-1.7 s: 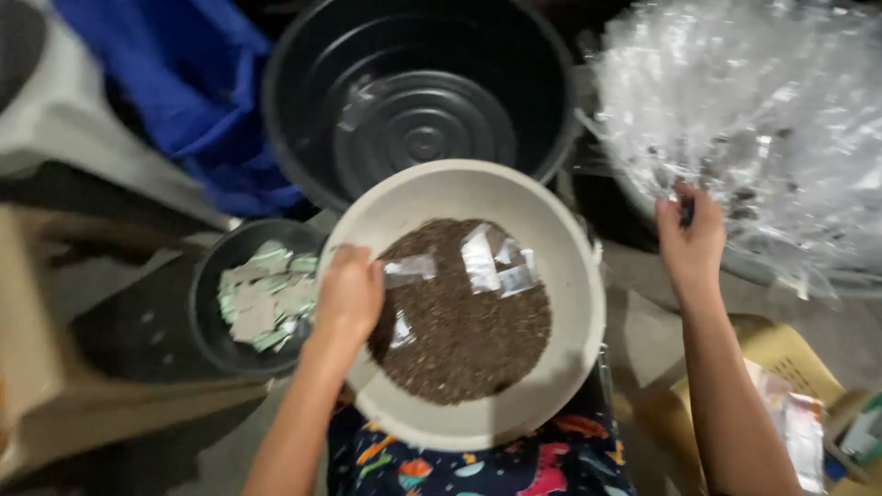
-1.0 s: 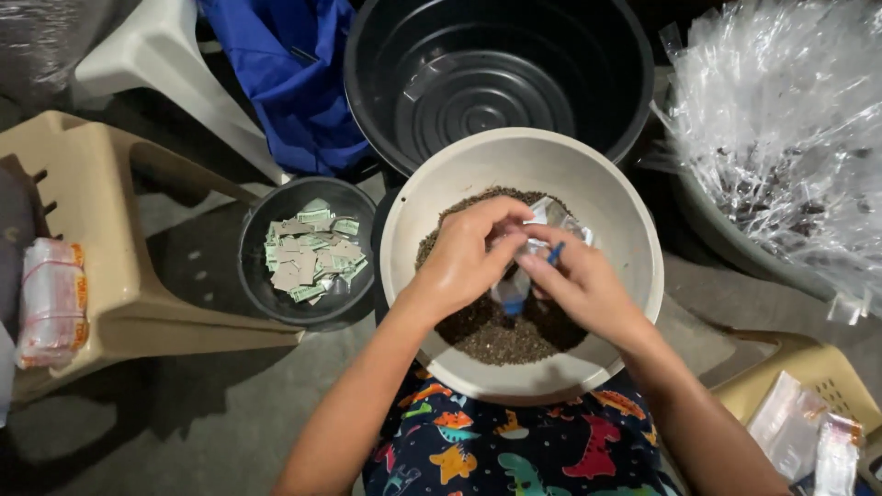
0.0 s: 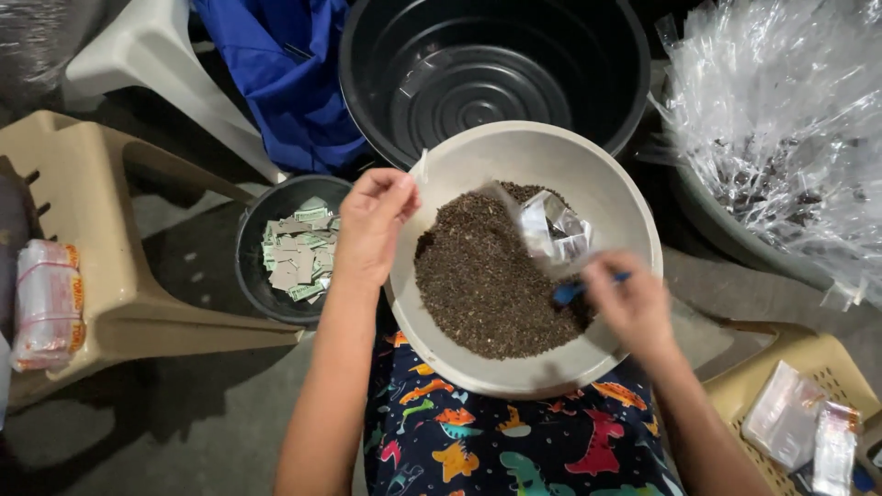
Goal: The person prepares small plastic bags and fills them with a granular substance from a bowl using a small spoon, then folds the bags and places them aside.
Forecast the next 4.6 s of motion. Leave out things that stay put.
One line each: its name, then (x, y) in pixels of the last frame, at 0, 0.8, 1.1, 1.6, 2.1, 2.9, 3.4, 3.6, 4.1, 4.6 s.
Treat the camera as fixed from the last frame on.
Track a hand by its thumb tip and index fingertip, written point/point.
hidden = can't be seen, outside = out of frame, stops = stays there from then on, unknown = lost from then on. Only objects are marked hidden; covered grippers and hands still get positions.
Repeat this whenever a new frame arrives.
small blue spoon: (590, 287) (583, 275) (525, 261) (539, 247) (532, 251) (546, 251) (545, 258) (578, 255) (565, 289) (572, 265)
small clear plastic bag: (528, 230) (553, 212) stops
small clear plastic bag: hidden (516, 271) (516, 292) (505, 266) (506, 263) (517, 254) (520, 249) (530, 262) (509, 233) hidden
left hand: (409, 181)/(405, 177) (460, 232)/(454, 234) (501, 216)/(507, 211) (539, 227)/(525, 194) (538, 218)/(540, 209) (552, 221)/(552, 212) (536, 216)/(543, 201) (520, 253)/(519, 274) (432, 169)/(434, 152) (511, 190)/(510, 180)
right hand: (586, 269)/(589, 260) (580, 274)/(578, 265) (525, 244)/(524, 214) (541, 231)/(535, 233) (531, 237)/(524, 236) (548, 231)/(545, 243) (549, 239)/(543, 248) (590, 235)/(585, 244) (573, 278)/(561, 276) (587, 254)/(581, 215)

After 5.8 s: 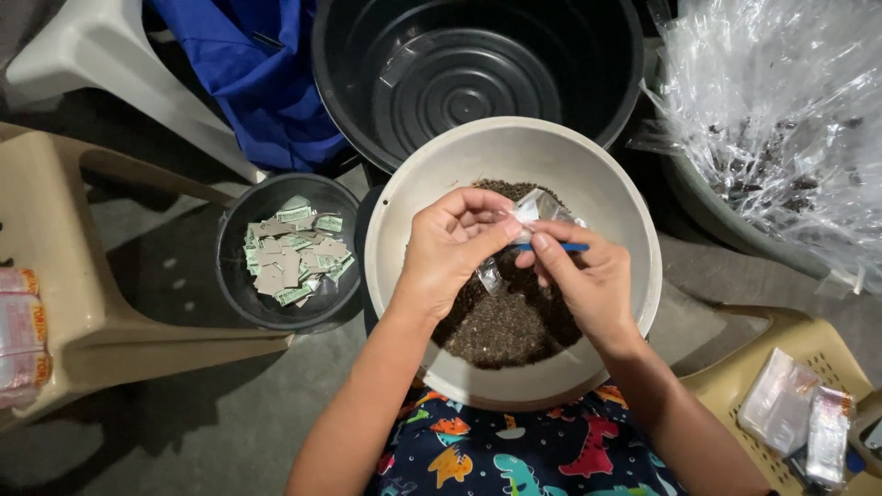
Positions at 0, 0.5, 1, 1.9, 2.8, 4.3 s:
small blue spoon: (546, 248) (540, 245) (521, 258) (531, 238) (570, 215) hidden
small clear plastic bag: (496, 259) (496, 262) (489, 283) (525, 226) (540, 221) (755, 170)
left hand: (520, 226)/(507, 200) (535, 237)/(543, 223) (518, 267)/(485, 254) (571, 240)/(547, 179) (526, 208)/(539, 208) (549, 234)/(553, 221)
right hand: (535, 235)/(530, 225) (514, 253)/(500, 238) (526, 232)/(515, 249) (532, 242)/(525, 234) (542, 204)/(548, 203) (781, 153)/(749, 161)

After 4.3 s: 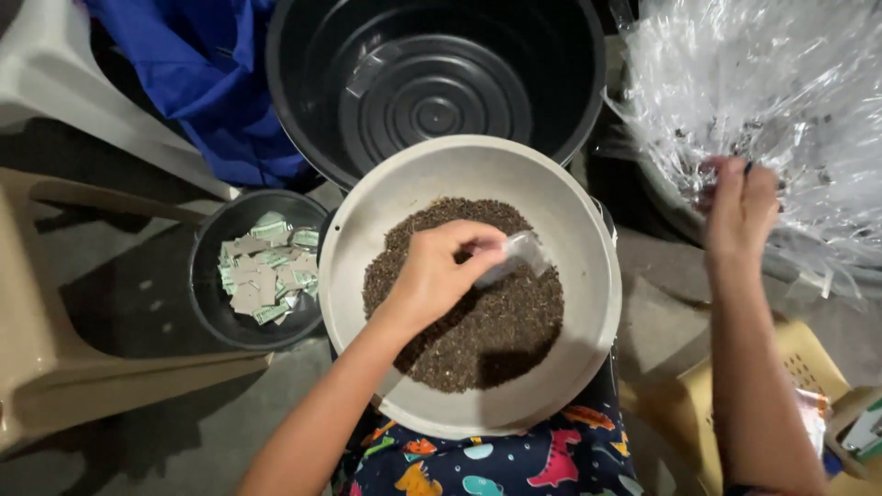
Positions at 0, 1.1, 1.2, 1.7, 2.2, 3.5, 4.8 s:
small blue spoon: hidden (493, 244) (493, 223) (512, 241) hidden (508, 219) (633, 208)
small clear plastic bag: (515, 254) (398, 267) (374, 276) (485, 332) (452, 285) (469, 232) hidden
small clear plastic bag: hidden (484, 345) (484, 345) (484, 345) (484, 345) (484, 345) (529, 268)
left hand: (502, 255)/(507, 241) (381, 294)/(336, 274) (343, 267)/(264, 252) (497, 314)/(467, 299) (468, 248)/(428, 239) (444, 224)/(447, 218) (497, 243)/(503, 243)
right hand: (741, 159)/(712, 167) (495, 239)/(487, 237) (473, 223)/(476, 229) (512, 203)/(499, 226) (437, 300)/(436, 289) (484, 231)/(480, 228) (654, 177)/(613, 194)

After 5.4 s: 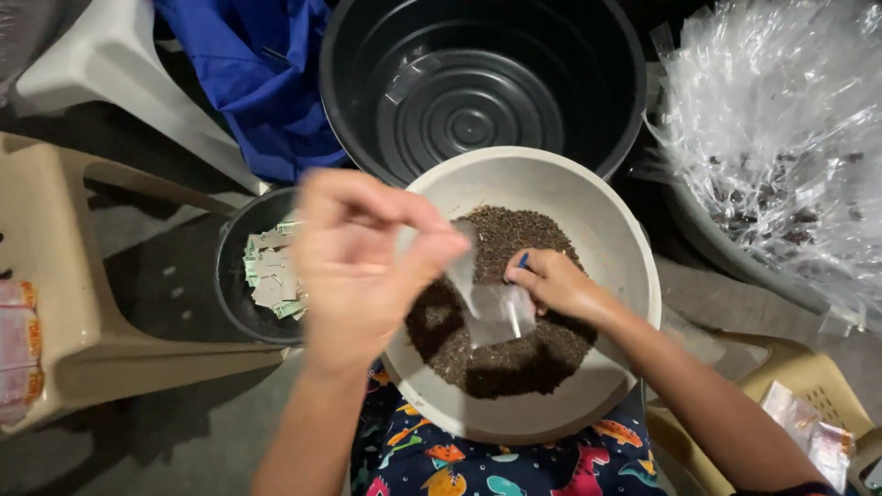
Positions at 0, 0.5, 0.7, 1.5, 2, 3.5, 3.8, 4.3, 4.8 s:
small blue spoon: (522, 263) (566, 242) (557, 256) (516, 319) (555, 254) (494, 330) stops
small clear plastic bag: (485, 303) (544, 333) (534, 303) (494, 287) (538, 255) hidden hidden hidden hidden
white stack of narrow plastic bags: hidden hidden hidden hidden hidden (830, 430) (830, 430) (808, 433) (783, 329)
clear wrapper with orange print: hidden hidden hidden hidden hidden (830, 430) (830, 430) (809, 433) (784, 329)
left hand: (462, 242)/(396, 210) (547, 291)/(518, 257) (541, 238)/(514, 215) (496, 242)/(493, 223) (520, 271)/(517, 247) (467, 279)/(464, 260) (449, 295)/(449, 272) (445, 302)/(447, 280) (471, 286)/(475, 269)
right hand: (509, 273)/(513, 287) (568, 234)/(551, 243) (545, 240)/(539, 216) (493, 322)/(488, 321) (533, 252)/(529, 250) (569, 311)/(560, 274) (747, 409)/(764, 416) (725, 436)/(757, 427) (826, 378)/(823, 358)

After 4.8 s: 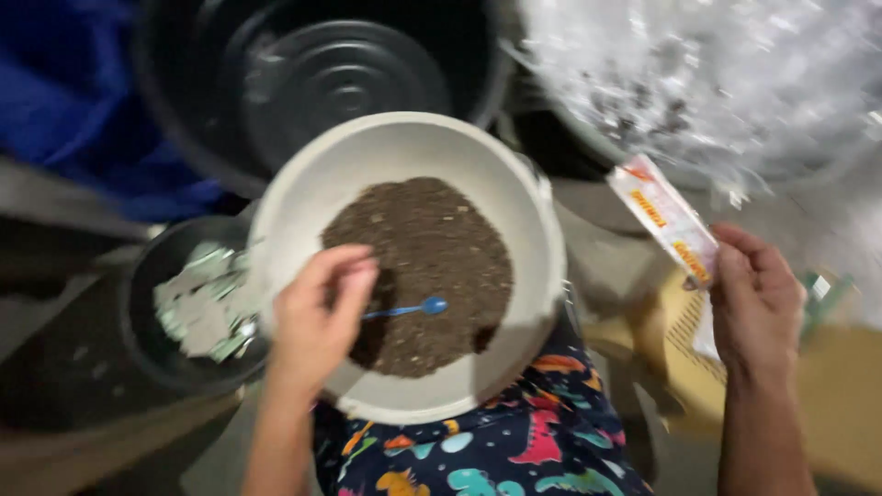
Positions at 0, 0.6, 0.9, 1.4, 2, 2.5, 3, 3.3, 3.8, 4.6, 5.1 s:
white stack of narrow plastic bags: (667, 220) (362, 247) (387, 234) (390, 293) (344, 221) (360, 232) stops
clear wrapper with orange print: (667, 220) (323, 256) (344, 240) (321, 302) (513, 133) (398, 215) (268, 242) (263, 237) (263, 190) (150, 126) (96, 133)
left hand: (366, 273)/(367, 255) (381, 252)/(362, 249) (424, 271)/(417, 252) (401, 211)/(423, 200) (360, 240)/(362, 217) (470, 242)/(421, 159) (394, 210)/(386, 206) (424, 254)/(436, 230) (404, 232)/(407, 225) (351, 173)/(350, 166) (312, 148)/(325, 136)
right hand: (725, 251)/(719, 233) (438, 232)/(446, 209) (423, 194)/(447, 160) (410, 196)/(406, 204) (570, 51)/(594, 18) (463, 184)/(483, 178) (379, 300)/(364, 295) (399, 251)/(383, 241) (424, 212)/(430, 198) (402, 181)/(396, 185) (386, 212)/(385, 204)

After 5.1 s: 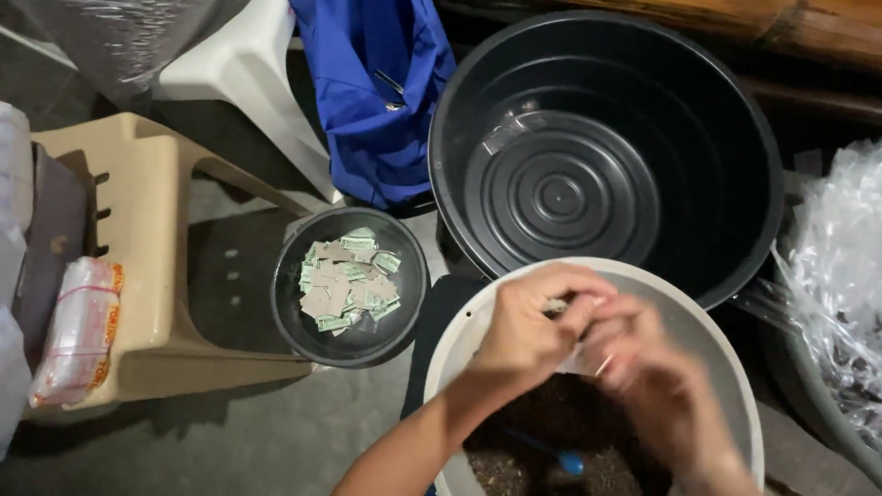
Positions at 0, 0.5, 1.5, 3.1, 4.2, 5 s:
cream plastic bowl of brown granules: (593, 413) (593, 413) (588, 400) hidden (582, 396) (567, 407)
white stack of narrow plastic bags: (553, 359) (553, 359) (553, 359) (553, 359) (553, 359) (538, 350)
clear wrapper with orange print: (582, 338) (624, 311) (422, 62) hidden hidden hidden
beige plastic chair: (131, 259) (131, 259) (131, 259) (143, 306) (179, 318) (179, 318)
left hand: (594, 300)/(614, 298) (609, 307)/(626, 303) (410, 66)/(403, 82) (190, 409)/(196, 416) (368, 444)/(366, 410) (570, 373)/(583, 348)
right hand: (612, 380)/(614, 371) (632, 325)/(631, 318) (676, 323)/(678, 288) unknown

